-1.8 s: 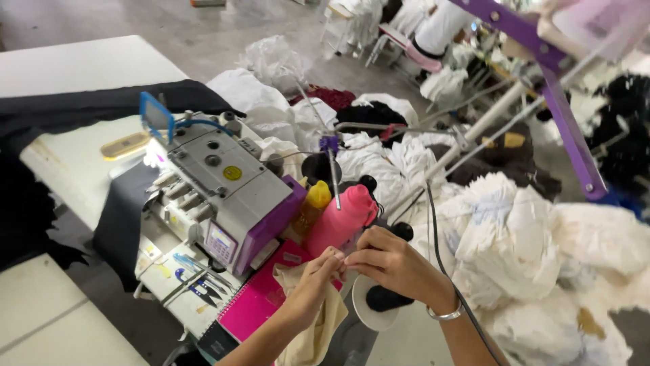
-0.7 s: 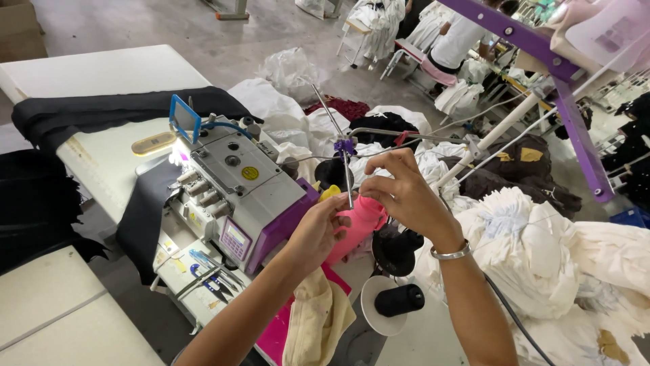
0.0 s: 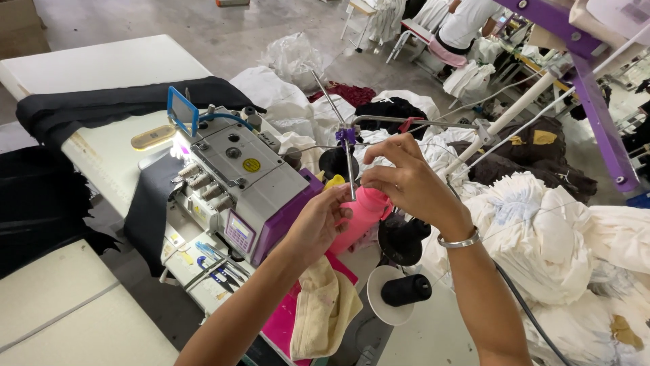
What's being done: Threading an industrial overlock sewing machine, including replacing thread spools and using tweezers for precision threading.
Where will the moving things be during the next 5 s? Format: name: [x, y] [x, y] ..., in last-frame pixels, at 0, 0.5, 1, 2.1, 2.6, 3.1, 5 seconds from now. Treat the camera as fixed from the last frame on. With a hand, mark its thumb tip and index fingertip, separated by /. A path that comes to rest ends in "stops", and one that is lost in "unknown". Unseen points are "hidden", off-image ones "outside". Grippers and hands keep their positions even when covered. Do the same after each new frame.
black sewing thread: [355, 183] [356, 182] [354, 182] [273, 254] [252, 210] [288, 208] [401, 210]
left hand: [347, 184]/[355, 192] [347, 187]/[353, 194] [347, 185]/[353, 193] [272, 252]/[274, 268] [246, 214]/[245, 234] [231, 210]/[221, 225] unknown
right hand: [363, 184]/[365, 183] [364, 185]/[367, 184] [359, 180]/[365, 181] [271, 265]/[273, 252] [261, 219]/[261, 208] [385, 217]/[390, 211] [497, 184]/[484, 188]

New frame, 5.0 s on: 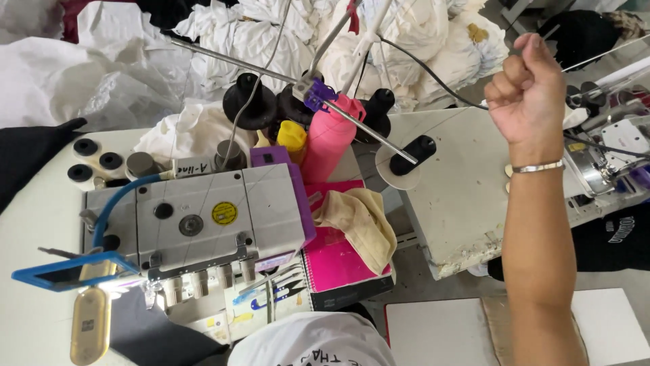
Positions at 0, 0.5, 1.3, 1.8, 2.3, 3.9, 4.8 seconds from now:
black sewing thread: [437, 124] [450, 118] [478, 106] [404, 185] [393, 210] [280, 323] [250, 273]
right hand: [532, 37]/[522, 50] [586, 32]/[608, 18] [577, 63]/[570, 68] [487, 125]/[481, 130] [482, 142]/[482, 146] unknown

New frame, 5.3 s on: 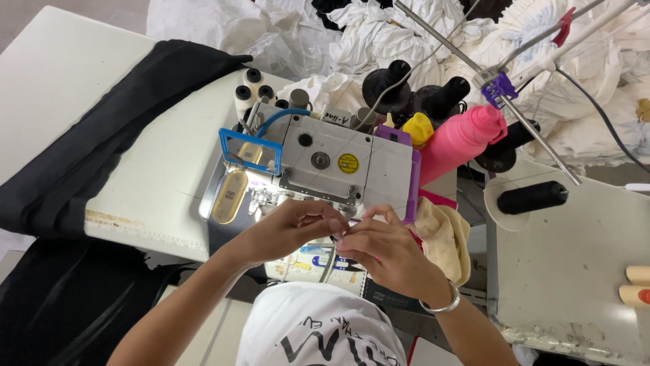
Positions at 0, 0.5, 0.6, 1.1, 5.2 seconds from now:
black sewing thread: [341, 233] [329, 250] [329, 250] [341, 243] hidden
left hand: [342, 226]/[351, 232] [307, 244]/[311, 254] [299, 246]/[304, 255] [303, 241]/[306, 251] [353, 254]/[355, 245]
right hand: [340, 253]/[334, 249] [351, 243]/[347, 245] [360, 242]/[355, 246] [386, 230]/[384, 230] unknown

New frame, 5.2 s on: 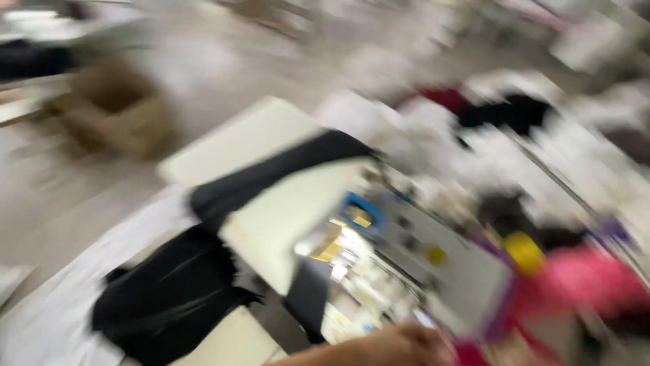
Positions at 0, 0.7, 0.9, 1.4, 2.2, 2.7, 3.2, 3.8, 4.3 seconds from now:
black sewing thread: hidden [430, 354] [426, 357] [423, 355] [425, 360] [437, 346] [440, 337] [440, 345] [441, 347]
left hand: [425, 319]/[429, 313] [425, 344]/[424, 348] [423, 346]/[422, 347] [420, 347]/[422, 351] [418, 349]/[421, 349] [427, 345]/[419, 329] [429, 335]/[414, 319] [438, 345]/[421, 316] [431, 348]/[417, 317]

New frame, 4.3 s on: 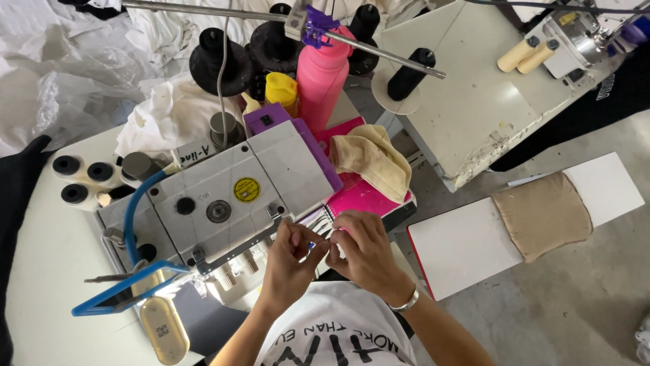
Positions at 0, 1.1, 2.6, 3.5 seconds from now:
black sewing thread: [329, 240] [329, 249] [336, 243] [328, 256]
left hand: [326, 247]/[296, 249] [326, 251]/[296, 255] [322, 258]/[304, 262] [322, 261]/[302, 262]
right hand: [332, 242]/[337, 241] [332, 260]/[330, 253] [347, 225]/[351, 217] [347, 254]/[337, 222]

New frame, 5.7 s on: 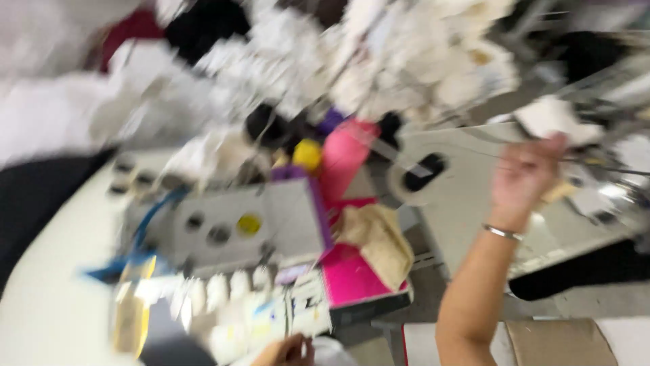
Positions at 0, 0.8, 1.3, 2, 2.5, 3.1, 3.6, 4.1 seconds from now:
black sewing thread: hidden hidden hidden [398, 228] [418, 245] [440, 178] [408, 234] [458, 258]
right hand: [530, 144]/[555, 139] [253, 338]/[248, 338] [280, 263]/[309, 218] [490, 215]/[485, 215] [455, 208]/[454, 207] [559, 118]/[554, 120] [469, 221]/[468, 224] [480, 282]/[475, 282]

